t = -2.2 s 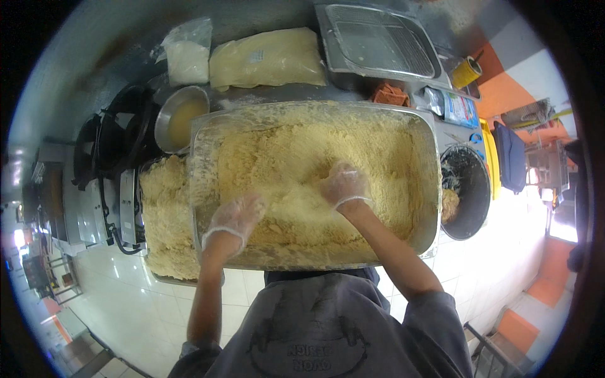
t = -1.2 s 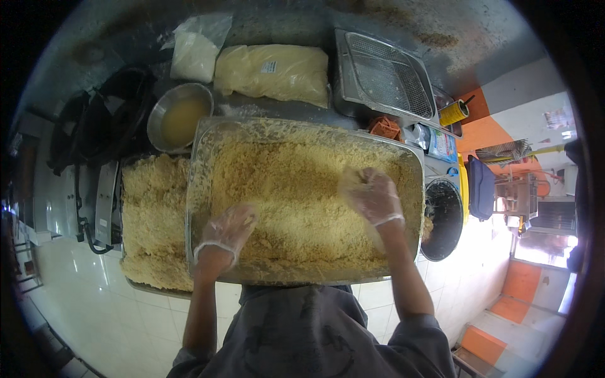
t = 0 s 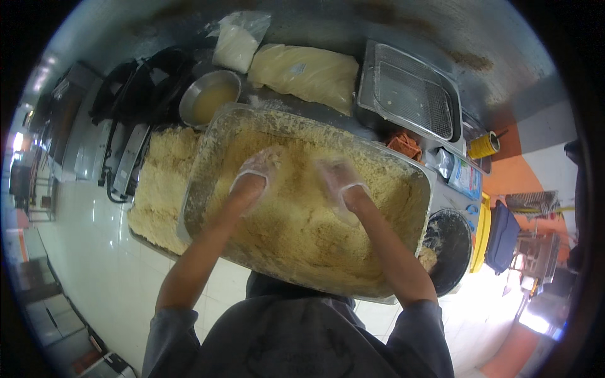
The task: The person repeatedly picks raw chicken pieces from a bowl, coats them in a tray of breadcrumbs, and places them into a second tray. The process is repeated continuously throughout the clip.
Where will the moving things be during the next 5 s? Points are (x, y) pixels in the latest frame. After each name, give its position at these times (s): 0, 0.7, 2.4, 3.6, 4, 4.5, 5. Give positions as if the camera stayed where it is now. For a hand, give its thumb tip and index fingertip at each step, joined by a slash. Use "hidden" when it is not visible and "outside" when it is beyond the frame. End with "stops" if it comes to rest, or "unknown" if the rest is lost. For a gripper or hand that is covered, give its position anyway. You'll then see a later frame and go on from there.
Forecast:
left hand: (276, 168)/(274, 157) (234, 220)/(225, 205) (237, 232)/(229, 218) (220, 232)/(219, 224) (222, 232)/(220, 218) (220, 222)/(220, 216) (225, 222)/(223, 213)
right hand: (317, 170)/(318, 172) (267, 191)/(259, 167) (251, 193)/(258, 165) (271, 209)/(268, 181) (281, 188)/(276, 167) (286, 206)/(280, 178) (342, 229)/(353, 225)

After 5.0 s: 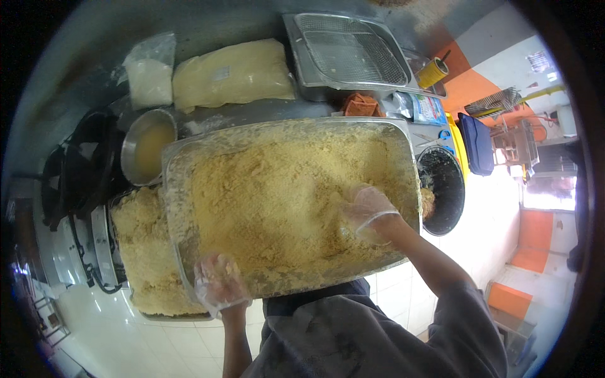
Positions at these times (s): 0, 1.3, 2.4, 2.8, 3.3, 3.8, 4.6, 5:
breaded chicken fillet: (338, 201) (305, 179) (211, 192) (128, 285) (151, 292) (177, 295) (150, 299) (148, 299)
left hand: (228, 263)/(220, 255) (229, 259)/(214, 247) (127, 304)/(132, 292) (131, 303)/(136, 292) (158, 297)/(153, 282) (168, 296)/(169, 282) (138, 320)/(142, 310) (142, 326)/(145, 317)
right hand: (338, 211)/(345, 202) (305, 183)/(311, 172) (241, 184)/(220, 152) (136, 281)/(125, 258) (142, 303)/(143, 280) (190, 303)/(199, 285) (162, 323)/(149, 301) (163, 324)/(150, 298)

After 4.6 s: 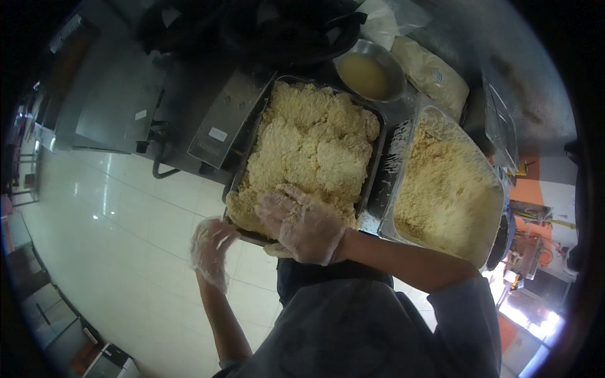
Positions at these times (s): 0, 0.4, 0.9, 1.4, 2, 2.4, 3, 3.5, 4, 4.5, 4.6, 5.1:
breaded chicken fillet: (265, 210) (265, 209) (273, 211) (267, 208) (329, 233) hidden hidden hidden hidden hidden hidden hidden
raw chicken piece: (478, 245) (478, 245) (478, 245) (478, 245) (478, 245) (478, 245) (478, 245) (463, 235) (475, 242) (474, 226) stops
left hand: (209, 230)/(216, 219) (204, 240)/(210, 230) (199, 232)/(210, 220) (194, 224)/(207, 212) (212, 203)/(233, 175) (445, 242)/(444, 227) (469, 257)/(473, 251) (443, 235)/(443, 228) (447, 238)/(446, 231) (451, 242)/(454, 233) (453, 241)/(455, 234) (436, 249)/(446, 235)
right hand: (270, 248)/(263, 211) (275, 250)/(270, 209) (278, 255)/(276, 210) (273, 248)/(268, 197) (372, 202)/(374, 164) (443, 207)/(464, 177) (510, 229)/(504, 221) (467, 240)/(466, 235) (484, 227)/(489, 219) (475, 236)/(475, 228) (476, 230)/(474, 229) (475, 218)/(474, 218)

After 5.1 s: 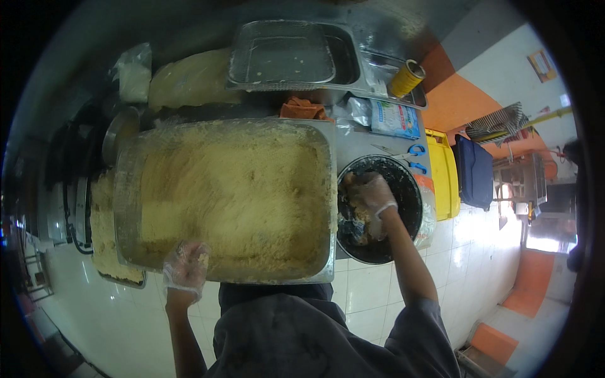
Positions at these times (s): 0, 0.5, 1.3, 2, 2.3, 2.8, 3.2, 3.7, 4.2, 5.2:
raw chicken piece: (357, 200) (362, 203) (375, 212) (201, 191) (201, 191) hidden hidden hidden hidden hidden
left hand: (199, 264)/(201, 247) (178, 260)/(179, 245) (136, 236)/(133, 225) (156, 226)/(150, 214) (207, 232)/(198, 226) (170, 179)/(173, 182) (194, 159)/(197, 165) (201, 186)/(196, 181) (205, 211)/(192, 196) (234, 198)/(232, 172)
right hand: (350, 187)/(354, 186) (362, 183)/(363, 181) (372, 199)/(373, 197) (253, 204)/(276, 197) (239, 227)/(244, 215) (259, 178)/(259, 166) (240, 153)/(238, 148) (264, 177)/(262, 169) (273, 209)/(283, 206) (251, 195)/(249, 192)

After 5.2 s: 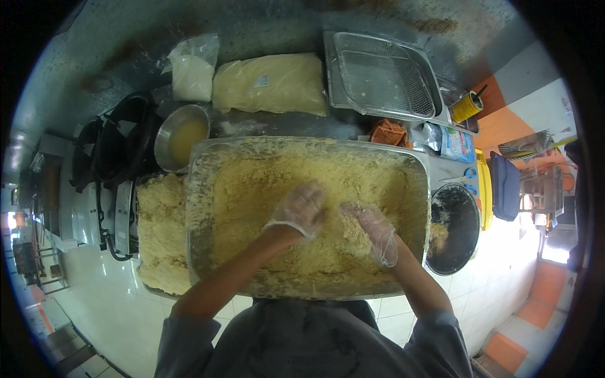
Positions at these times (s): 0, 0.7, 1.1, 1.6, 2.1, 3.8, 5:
left hand: (323, 215)/(318, 187) (280, 261)/(284, 244) (236, 263)/(231, 257) (241, 266)/(235, 260) (240, 272)/(238, 262) stops
right hand: (348, 214)/(339, 209) (325, 186)/(322, 182) (277, 225)/(268, 192) (258, 222)/(262, 188) (267, 226)/(262, 191) (269, 240)/(256, 208) (249, 238)/(247, 204)

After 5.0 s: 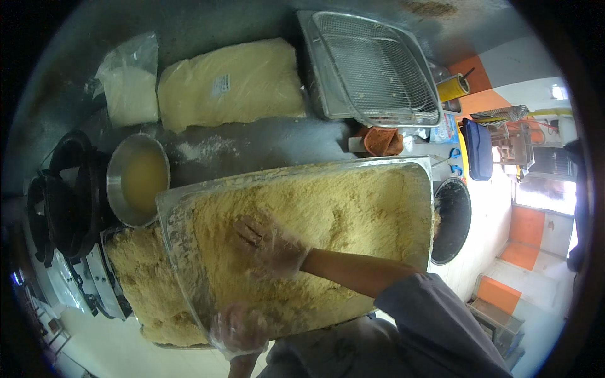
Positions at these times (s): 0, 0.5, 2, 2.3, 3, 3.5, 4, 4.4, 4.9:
raw chicken piece: hidden hidden (332, 206) (359, 205) (296, 224) (296, 224) hidden hidden hidden
left hand: (255, 317)/(245, 307) (256, 316)/(243, 305) (251, 303)/(238, 296) (247, 306)/(239, 301) (283, 270)/(257, 256) (299, 267)/(285, 258) (262, 245)/(263, 226) (260, 227)/(264, 205) (263, 301)/(244, 282)
right hand: (248, 273)/(233, 236) (232, 273)/(220, 234) (342, 220)/(347, 189) (351, 214)/(354, 196) (343, 242)/(349, 229) (312, 248)/(309, 244) (313, 210)/(311, 208) (309, 212)/(305, 206) (259, 236)/(243, 214)

